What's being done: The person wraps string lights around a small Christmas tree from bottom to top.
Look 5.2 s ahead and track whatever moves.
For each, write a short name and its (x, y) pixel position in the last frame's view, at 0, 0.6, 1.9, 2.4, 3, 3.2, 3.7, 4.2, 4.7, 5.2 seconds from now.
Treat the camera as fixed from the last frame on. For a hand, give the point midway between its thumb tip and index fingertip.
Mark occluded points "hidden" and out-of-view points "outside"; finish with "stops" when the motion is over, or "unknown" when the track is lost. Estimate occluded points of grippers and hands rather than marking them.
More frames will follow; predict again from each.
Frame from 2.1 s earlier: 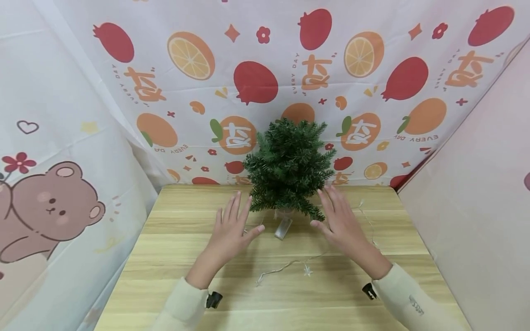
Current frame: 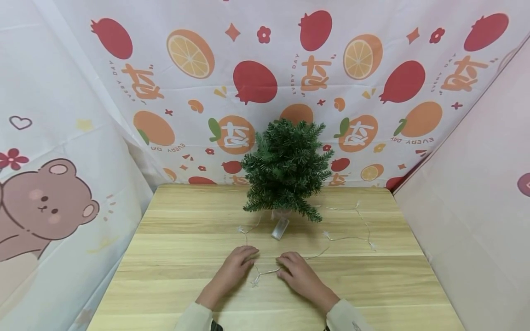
white string lights with star bulbs: (326, 239) (319, 254) (287, 255) (286, 256) (287, 245) (287, 245) (289, 246) (290, 237) (294, 231) (297, 224)
left hand: (242, 257) (242, 263) (240, 261) (231, 246) (226, 228) (225, 224) (222, 214) (221, 202) (226, 199) (227, 200)
right hand: (262, 267) (263, 274) (279, 259) (283, 263) (292, 260) (293, 262) (295, 264) (297, 256) (309, 252) (320, 245)

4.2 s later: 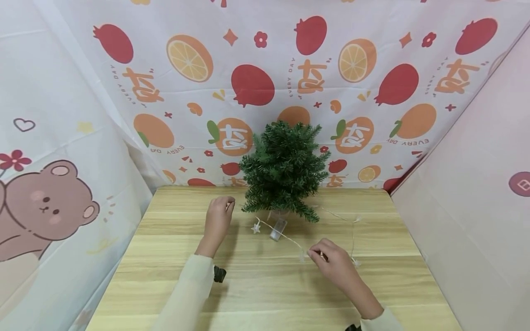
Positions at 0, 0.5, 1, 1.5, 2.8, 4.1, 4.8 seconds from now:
white string lights with star bulbs: (287, 237) (292, 231) (294, 224) (301, 215) (306, 199) (307, 204) (307, 200)
left hand: (220, 203) (224, 199) (226, 201) (231, 203) (240, 204) (311, 223) (330, 199)
right hand: (294, 256) (306, 251) (317, 244) (330, 229) (339, 195) (329, 205) (334, 200)

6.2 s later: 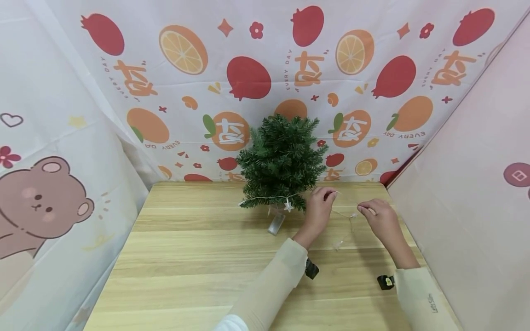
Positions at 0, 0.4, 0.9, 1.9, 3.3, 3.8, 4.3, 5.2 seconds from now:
white string lights with star bulbs: (306, 192) (310, 192) (311, 192) (334, 189) (337, 190) (343, 190) (342, 194) (319, 189)
left hand: (324, 192) (323, 191) (323, 189) (320, 189) (317, 191) (316, 192) (317, 192) (335, 187)
right hand: (346, 208) (354, 207) (364, 214) (407, 212) (451, 183) (500, 167) (465, 164) (360, 179)

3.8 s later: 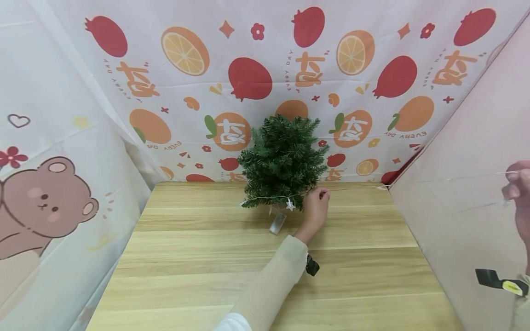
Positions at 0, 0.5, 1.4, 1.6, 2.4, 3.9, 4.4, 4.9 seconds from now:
white string lights with star bulbs: (344, 190) (343, 194) (320, 189) (316, 190) (307, 192) (354, 161) (348, 159) (335, 143)
left hand: (317, 192) (318, 191) (336, 187) (341, 185) (348, 190) (340, 128) (340, 118) (335, 108)
right hand: (501, 167) (466, 164) (361, 178) (352, 179) (346, 181) (342, 189) (331, 176) (314, 162)

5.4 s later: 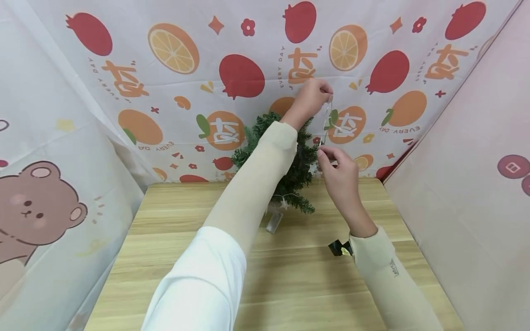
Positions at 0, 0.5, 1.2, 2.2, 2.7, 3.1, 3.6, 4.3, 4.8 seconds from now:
white string lights with star bulbs: (326, 131) (304, 134) (278, 143) (286, 130) (289, 134) (278, 133) (265, 141) (248, 147) (244, 154)
left hand: (318, 94) (293, 90) (269, 84) (309, 82) (303, 89) (287, 83) (259, 85) (237, 96) (226, 112)
right hand: (304, 149) (288, 140) (265, 128) (273, 126) (281, 123) (269, 123) (251, 133) (234, 140) (228, 153)

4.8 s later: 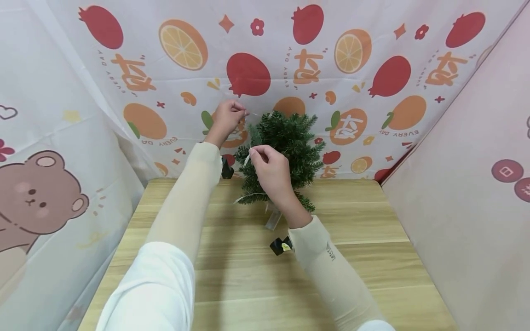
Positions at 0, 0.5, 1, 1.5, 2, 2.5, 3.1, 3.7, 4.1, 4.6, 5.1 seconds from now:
white string lights with star bulbs: (249, 152) (243, 159) (243, 162) (248, 168) (251, 171) (260, 176) (249, 172) (261, 172) (271, 169) stops
left hand: (231, 110) (227, 125) (226, 135) (223, 143) (221, 155) (238, 166) (223, 149) (225, 148) (232, 159) (235, 164) (235, 165)
right hand: (235, 150) (228, 165) (230, 175) (238, 188) (246, 194) (250, 186) (240, 184) (253, 180) (276, 177) (291, 172) (289, 162)

